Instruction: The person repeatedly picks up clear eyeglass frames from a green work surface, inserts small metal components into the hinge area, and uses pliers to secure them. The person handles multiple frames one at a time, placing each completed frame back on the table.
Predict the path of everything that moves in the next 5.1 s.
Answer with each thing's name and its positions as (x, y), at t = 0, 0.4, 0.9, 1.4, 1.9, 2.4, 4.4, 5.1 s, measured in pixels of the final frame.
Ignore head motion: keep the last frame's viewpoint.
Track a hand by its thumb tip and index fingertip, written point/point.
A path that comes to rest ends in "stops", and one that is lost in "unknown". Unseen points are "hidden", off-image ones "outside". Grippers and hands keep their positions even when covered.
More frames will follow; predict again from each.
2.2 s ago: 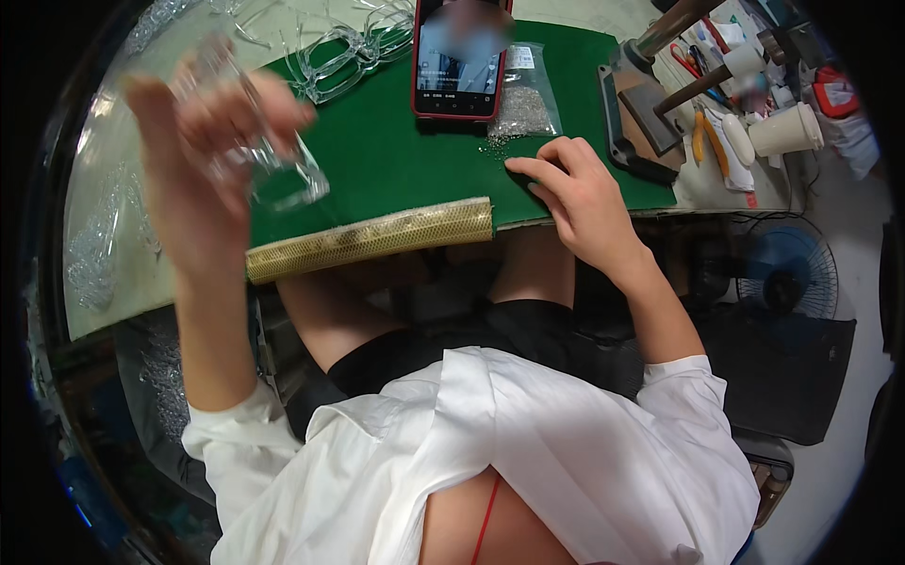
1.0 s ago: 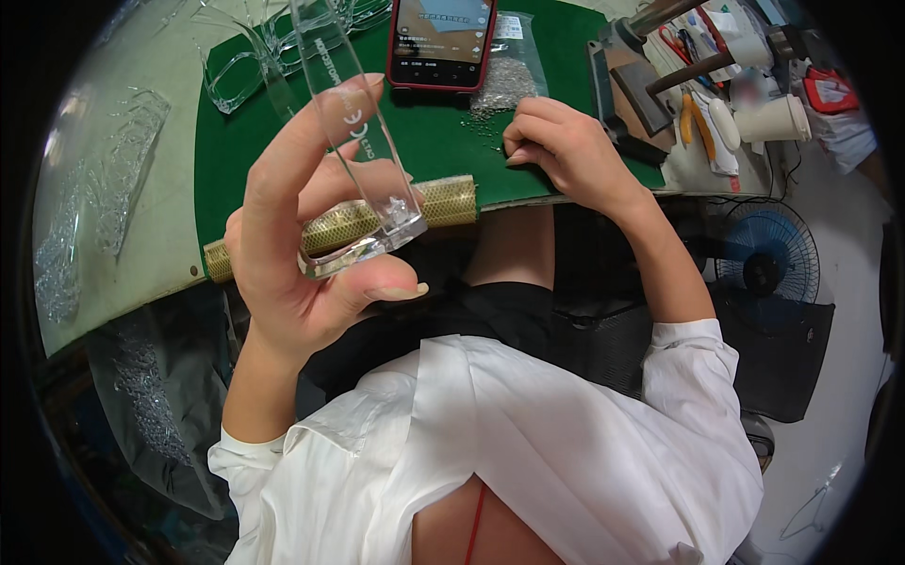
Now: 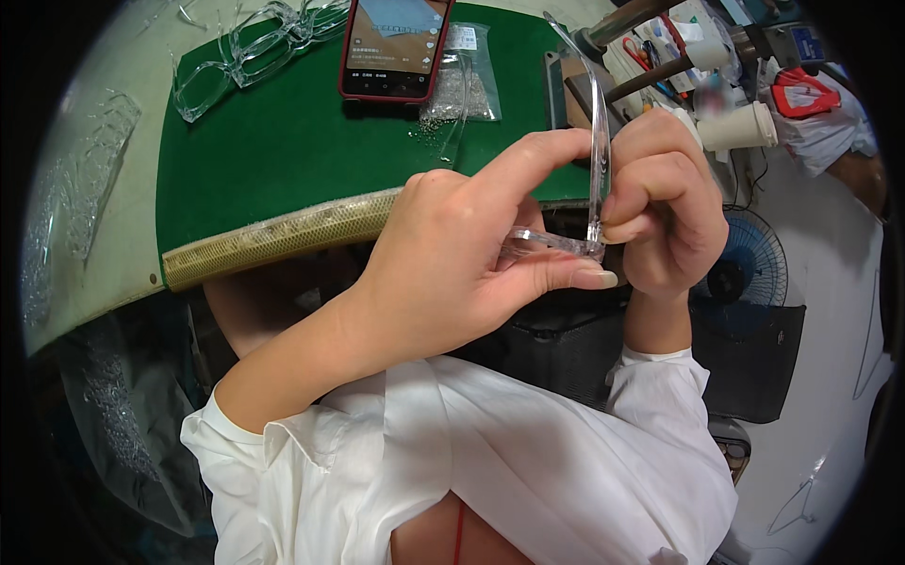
clear eyeglass frame: (559, 226) (560, 228) (560, 227) (563, 227) (571, 212) (572, 211) (669, 55) (131, 281)
left hand: (572, 275)/(574, 142) (576, 283)/(575, 149) (563, 274)/(565, 144) (581, 277)/(575, 145) (586, 281)/(588, 141) (605, 272)/(596, 141) (669, 98)/(671, 66) (63, 274)/(77, 212)
right hand: (590, 226)/(607, 195) (594, 221)/(609, 196) (592, 219)/(604, 190) (598, 234)/(615, 197) (627, 284)/(621, 181) (610, 252)/(602, 184) unknown

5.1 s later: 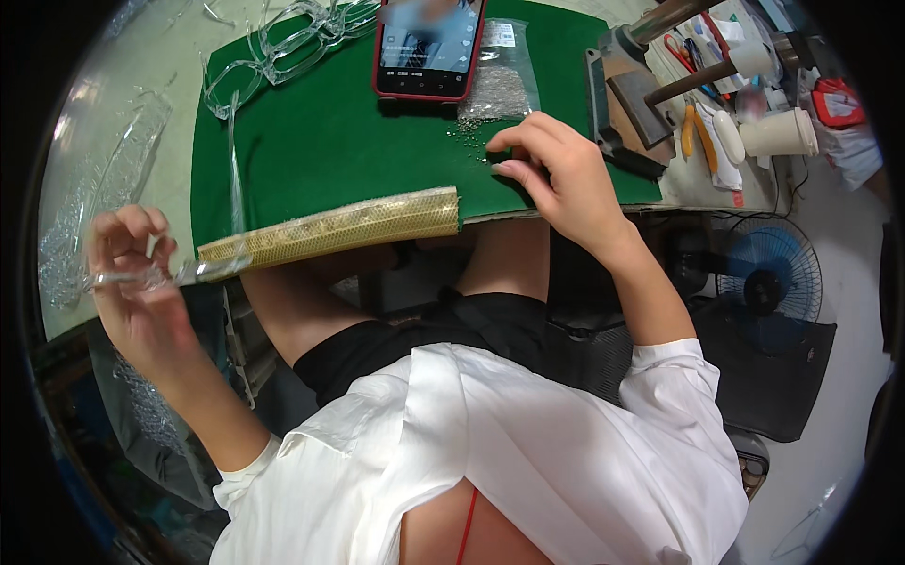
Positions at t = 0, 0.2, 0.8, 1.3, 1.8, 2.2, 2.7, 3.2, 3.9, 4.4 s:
clear eyeglass frame: (170, 268) (178, 246) (217, 229) (251, 232) (539, 231) (559, 227) (562, 228) (565, 226) (570, 208) (685, 120)
left hand: (100, 263)/(114, 204) (144, 256)/(155, 161) (194, 256)/(191, 116) (236, 271)/(209, 106) (583, 301)/(552, 125) (601, 282)/(574, 124) (603, 278)/(571, 120) (604, 281)/(576, 124) (621, 260)/(579, 109) (658, 151)/(642, 128)
right hand: (507, 168)/(501, 154) (501, 160)/(509, 155) (495, 162)/(505, 158) (493, 157)/(507, 156) (575, 215)/(597, 184) (577, 219)/(602, 185) (570, 208)/(600, 179) (579, 207)/(607, 179) (605, 203)/(628, 161) (722, 125)/(707, 104)

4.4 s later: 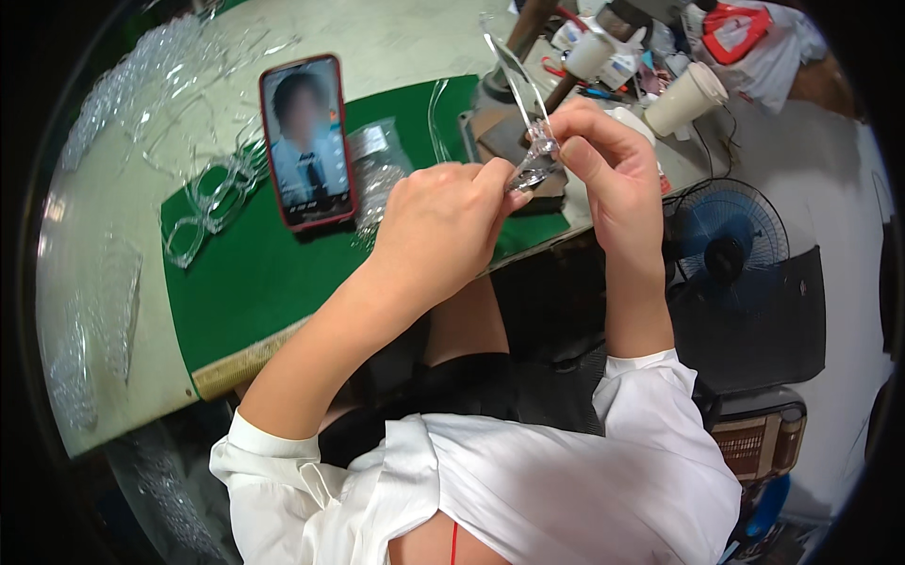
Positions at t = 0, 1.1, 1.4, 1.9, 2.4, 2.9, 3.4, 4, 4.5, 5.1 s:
clear eyeglass frame: (526, 155) (553, 74) (469, 121) (131, 404) (111, 355) hidden hidden hidden hidden hidden
clear eyeglass frame: hidden hidden hidden hidden hidden hidden hidden (233, 59) (233, 59) (170, 35)
nested stack of clear eyeglass frames: (116, 304) (116, 304) (116, 304) (116, 304) (116, 304) (120, 305) (43, 316) hidden hidden hidden
tangled bunch of clear eyeglass frames: (191, 99) (191, 99) (191, 99) (191, 99) (191, 99) (191, 99) (191, 99) (191, 99) (196, 87) (121, 146)
press lever with red knob: hidden (802, 108) hidden hidden hidden hidden hidden hidden (759, 12) (759, 12)
left hand: (518, 194)/(497, 179) (594, 114)/(569, 124) (487, 181)/(483, 170) (120, 413)/(127, 393) (121, 354)/(101, 326) (126, 343)/(121, 300) (55, 347)/(61, 330) (161, 80)/(139, 65) (180, 98)/(184, 84) (82, 143)/(94, 114)
right hand: (553, 145)/(537, 131) (814, 119)/(809, 92) (701, 74)/(726, 51) (520, 170)/(528, 141) (460, 234)/(460, 222) (316, 309)/(307, 309) (314, 310)/(297, 311) (361, 10)/outside (297, 40)/(323, 8) (163, 40)/(179, 46)

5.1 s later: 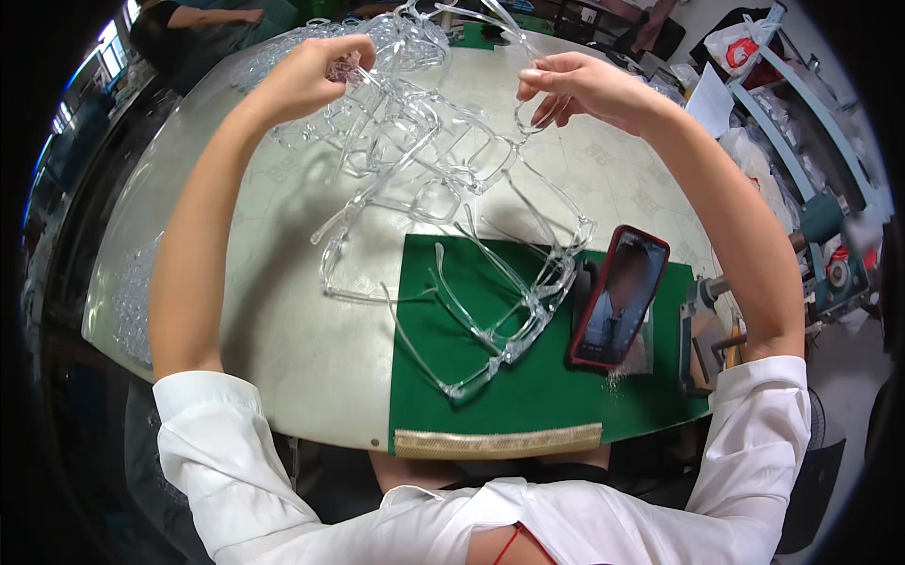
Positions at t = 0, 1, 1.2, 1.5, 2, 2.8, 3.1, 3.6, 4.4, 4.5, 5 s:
clear eyeglass frame: (520, 78) (589, 331) (559, 431) (547, 532) (515, 427) (558, 475) (583, 476) (588, 484) (584, 482) (583, 482) (604, 498)
tangled bunch of clear eyeglass frames: (396, 141) (431, 267) stops
left hand: (329, 87)/(362, 67) (330, 138)/(326, 121) (293, 329)/(323, 287) outside/(590, 555) (540, 447)/(570, 415) (589, 495)/(602, 464) (594, 493)/(621, 452) (605, 504)/(632, 458) (605, 496)/(622, 457) (605, 497)/(620, 458) (621, 519)/(644, 482)
right hand: (518, 78)/(516, 95) (565, 200)/(558, 216) (672, 278)/(615, 319) (545, 423)/(522, 463) (631, 404)/(613, 387) (640, 407)/(635, 398) (631, 404)/(626, 398) (639, 406)/(639, 399) (637, 405)/(639, 404) (634, 406)/(638, 405) (639, 412)/(645, 411)

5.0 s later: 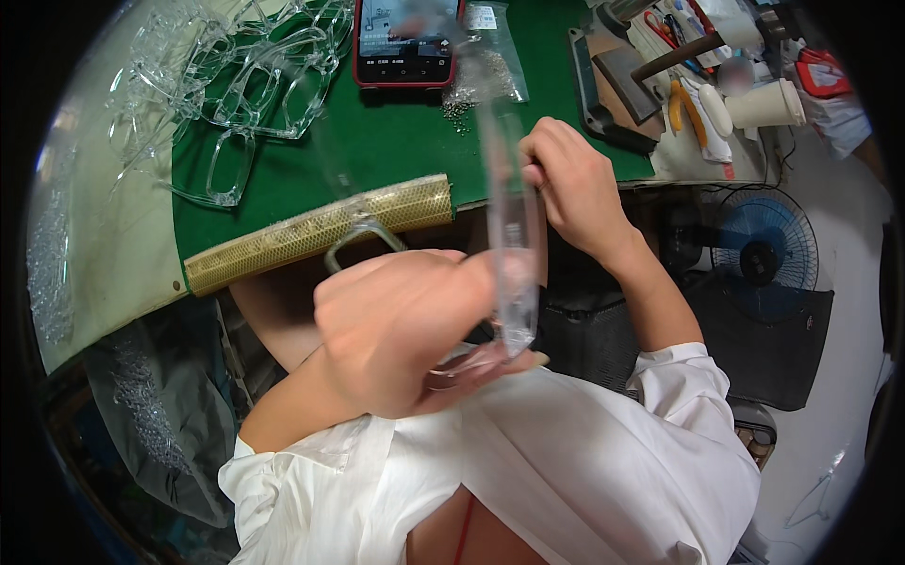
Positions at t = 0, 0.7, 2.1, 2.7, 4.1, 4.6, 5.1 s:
clear eyeglass frame: (460, 304) (569, 154) (591, 182) (604, 180) (614, 169) (664, 122) (675, 82)
left hand: (507, 346)/(510, 260) (616, 210)/(601, 77) (616, 227)/(606, 94) (641, 232)/(623, 101) (635, 206)/(620, 74) (699, 168)/(669, 52) (684, 119)/(685, 43)
right hand: (527, 164)/(535, 161) (671, 123)/(651, 112) (634, 167)/(653, 146) (669, 176)/(664, 143) (658, 157)/(679, 136) (722, 109)/(720, 87) (717, 97)/(701, 72)

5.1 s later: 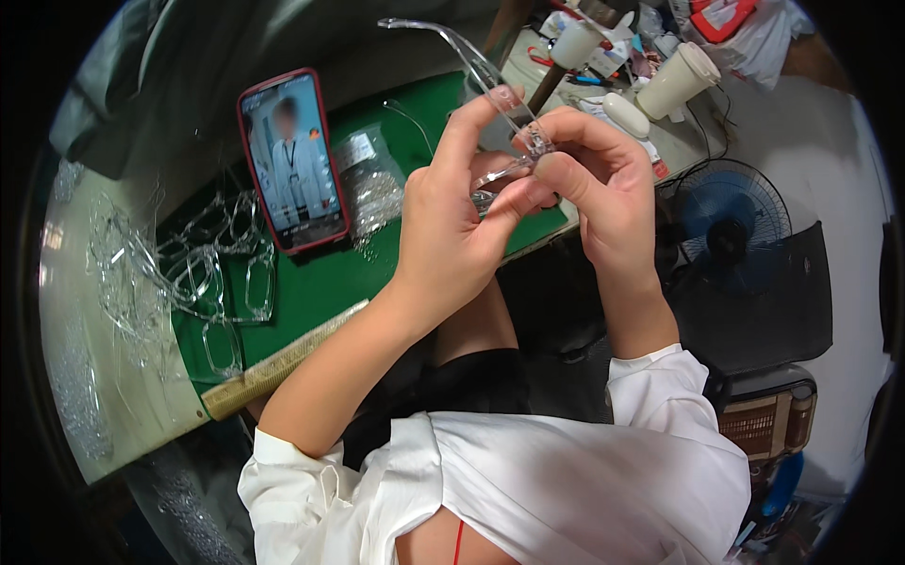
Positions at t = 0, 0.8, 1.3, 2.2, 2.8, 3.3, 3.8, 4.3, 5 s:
clear eyeglass frame: (506, 158) (561, 56) (552, 96) (248, 442) (278, 412) (284, 409) (300, 405) (455, 316) (465, 312)
left hand: (536, 184)/(512, 104) (572, 96)/(569, 89) (548, 178)/(558, 135) (253, 458)/(215, 350) (263, 444)/(247, 312) (274, 442)/(253, 309) (294, 451)/(251, 290) (494, 345)/(437, 224) (504, 335)/(444, 218)

